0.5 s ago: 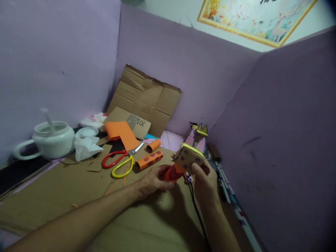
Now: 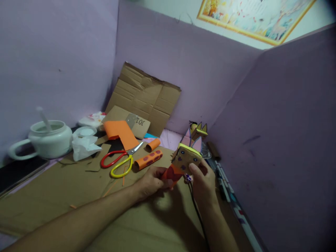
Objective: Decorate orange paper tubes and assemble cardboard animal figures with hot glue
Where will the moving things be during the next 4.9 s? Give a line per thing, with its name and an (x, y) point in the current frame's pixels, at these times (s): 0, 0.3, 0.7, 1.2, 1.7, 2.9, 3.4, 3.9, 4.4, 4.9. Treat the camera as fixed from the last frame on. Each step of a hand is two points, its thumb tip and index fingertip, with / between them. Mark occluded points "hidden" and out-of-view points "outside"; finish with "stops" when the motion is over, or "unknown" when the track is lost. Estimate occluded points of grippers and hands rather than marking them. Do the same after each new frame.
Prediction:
cardboard animal figure with orange heart tube body: (183, 162) (182, 163) (181, 162) (200, 158) (192, 159) (174, 165) (174, 169) (172, 170) (178, 168) (178, 166)
left hand: (178, 184)/(176, 182) (178, 183)/(176, 181) (176, 178)/(178, 171) (163, 159)/(165, 160) (166, 178)/(170, 158) (156, 155)/(159, 161) (158, 158)/(161, 165) (156, 158)/(160, 165) (157, 154)/(165, 164) (154, 157)/(161, 163)
right hand: (189, 164)/(188, 154) (189, 164)/(188, 155) (188, 163)/(188, 154) (211, 155)/(207, 151) (204, 155)/(195, 157) (183, 164)/(182, 159) (179, 163)/(177, 157) (177, 164)/(175, 159) (185, 160)/(184, 157) (186, 158)/(184, 158)

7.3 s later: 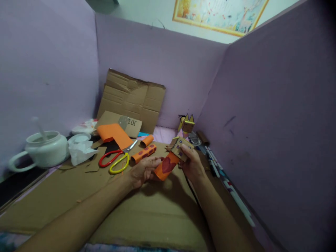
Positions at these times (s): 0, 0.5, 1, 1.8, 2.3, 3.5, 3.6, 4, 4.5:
cardboard animal figure with orange heart tube body: (175, 155) (173, 156) (169, 157) (167, 150) (159, 153) (152, 148) (153, 148) (153, 148) (156, 139)
left hand: (162, 161)/(166, 159) (174, 182)/(169, 176) (172, 184)/(165, 181) (169, 179)/(169, 169) (159, 158)/(161, 144) (153, 145)/(155, 137) (154, 146)/(156, 136) (158, 149)/(160, 140) (158, 134)/(159, 130)
right hand: (181, 145)/(177, 142) (175, 147)/(174, 144) (168, 151)/(172, 148) (166, 141)/(168, 137) (160, 151)/(159, 138) (145, 171)/(150, 164) (146, 172)/(150, 165) (145, 173)/(148, 165) (152, 175)/(149, 156)

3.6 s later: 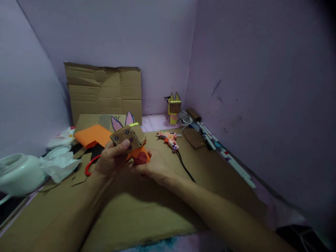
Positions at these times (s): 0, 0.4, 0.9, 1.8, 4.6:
cardboard animal figure with orange heart tube body: (132, 142) (132, 143) (128, 132) (138, 140) (139, 147)
orange paper tube with spots: (124, 151) (124, 151) (124, 151) hidden (111, 155)
left hand: (130, 140)/(132, 128) (134, 142)/(136, 132) (129, 125)/(131, 120) (142, 132)/(143, 128) (108, 166)/(111, 154)
right hand: (132, 170)/(136, 161) (131, 171)/(134, 162) (134, 173)/(131, 152) (146, 147)/(139, 147) (141, 134)/(139, 138)

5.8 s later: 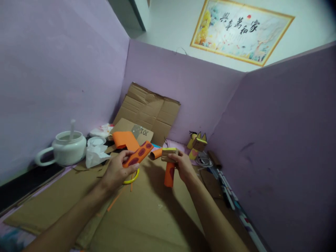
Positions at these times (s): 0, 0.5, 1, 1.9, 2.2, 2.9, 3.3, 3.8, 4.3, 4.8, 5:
cardboard animal figure with orange heart tube body: (170, 163) (192, 163) (184, 171) (190, 171) (189, 171) (189, 171) (188, 172) stops
orange paper tube with spots: (138, 155) (163, 155) (162, 165) (158, 160) (160, 165) (162, 169) (162, 171) (161, 171) (161, 173) (168, 164) (166, 166)
left hand: (140, 164)/(136, 155) (157, 161)/(155, 151) (158, 167)/(157, 159) (154, 161)/(151, 152) (156, 165)/(154, 158) (160, 175)/(160, 163) (160, 176)/(160, 166) (158, 175)/(159, 166) (159, 175)/(159, 166) (172, 162)/(169, 159) (171, 164)/(168, 159)
right hand: (169, 155)/(170, 151) (190, 163)/(202, 153) (181, 170)/(190, 159) (200, 169)/(191, 161) (198, 171)/(190, 160) (191, 180)/(190, 167) (186, 179)/(185, 165) (183, 179)/(183, 169) (183, 179)/(183, 165) (193, 167)/(187, 160) (192, 168)/(186, 162)

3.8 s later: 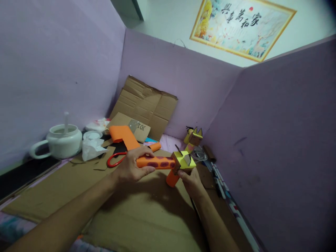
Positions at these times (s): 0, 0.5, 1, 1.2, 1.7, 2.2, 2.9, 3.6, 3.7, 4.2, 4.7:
cardboard animal figure with orange heart tube body: (181, 165) (181, 166) (182, 166) (181, 167) (184, 163) (181, 165) (166, 154) (165, 159) (164, 158) (159, 153) (154, 152)
orange paper tube with spots: (155, 162) (155, 164) (163, 156) (161, 158) (151, 143) (151, 149) (182, 176) stops
colorful patterned hot glue gun: (178, 162) (178, 162) (178, 162) (178, 162) (178, 162) (178, 162) (178, 162) (184, 161) (190, 154) (201, 155) (203, 157)
left hand: (153, 167)/(154, 159) (154, 166)/(154, 158) (167, 155)/(164, 152) (166, 157)/(163, 153) (155, 143)/(151, 141) (155, 153)/(153, 149) (168, 163)/(166, 157) (170, 166)/(166, 163) (168, 164)/(164, 162) (163, 158)/(159, 159) (157, 156)/(150, 158)
right hand: (178, 171)/(177, 162) (177, 171)/(178, 158) (187, 160)/(182, 153) (186, 160)/(181, 156) (193, 158)/(185, 154) (195, 157)/(183, 155) (191, 162)/(193, 168) (184, 161)/(187, 165) (190, 158)/(192, 162) (199, 170)/(196, 163) (197, 164)/(197, 165)

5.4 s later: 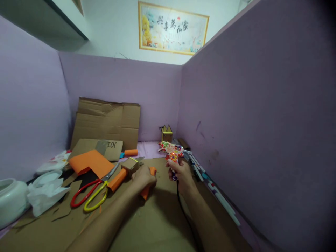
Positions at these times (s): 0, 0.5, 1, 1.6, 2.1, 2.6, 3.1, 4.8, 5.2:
orange paper tube with spots: (149, 183) (110, 181) (110, 184) (112, 187) (114, 184) (113, 185) (107, 191) (137, 180) (141, 180)
colorful patterned hot glue gun: (172, 153) (158, 169) (157, 180) (159, 178) (160, 180) (160, 180) (167, 166) (163, 170) hidden
scissors with red and yellow handles: (97, 189) (97, 189) (97, 189) (97, 189) (97, 189) (97, 189) (97, 189) (78, 183) (122, 188)
left hand: (160, 180)/(152, 174) (131, 184)/(132, 171) (131, 186)/(131, 179) (131, 184)/(135, 178) (128, 183)/(134, 175) (128, 183)/(134, 175) (131, 184)/(132, 175) (81, 184)/(76, 179) (115, 194)/(130, 173)
right hand: (168, 159)/(169, 161) (153, 181)/(154, 179) (152, 192)/(151, 187) (154, 190)/(153, 186) (153, 191)/(154, 189) (154, 190)/(154, 189) (161, 175)/(163, 174) (145, 175)/(145, 175) (147, 182)/(149, 178)

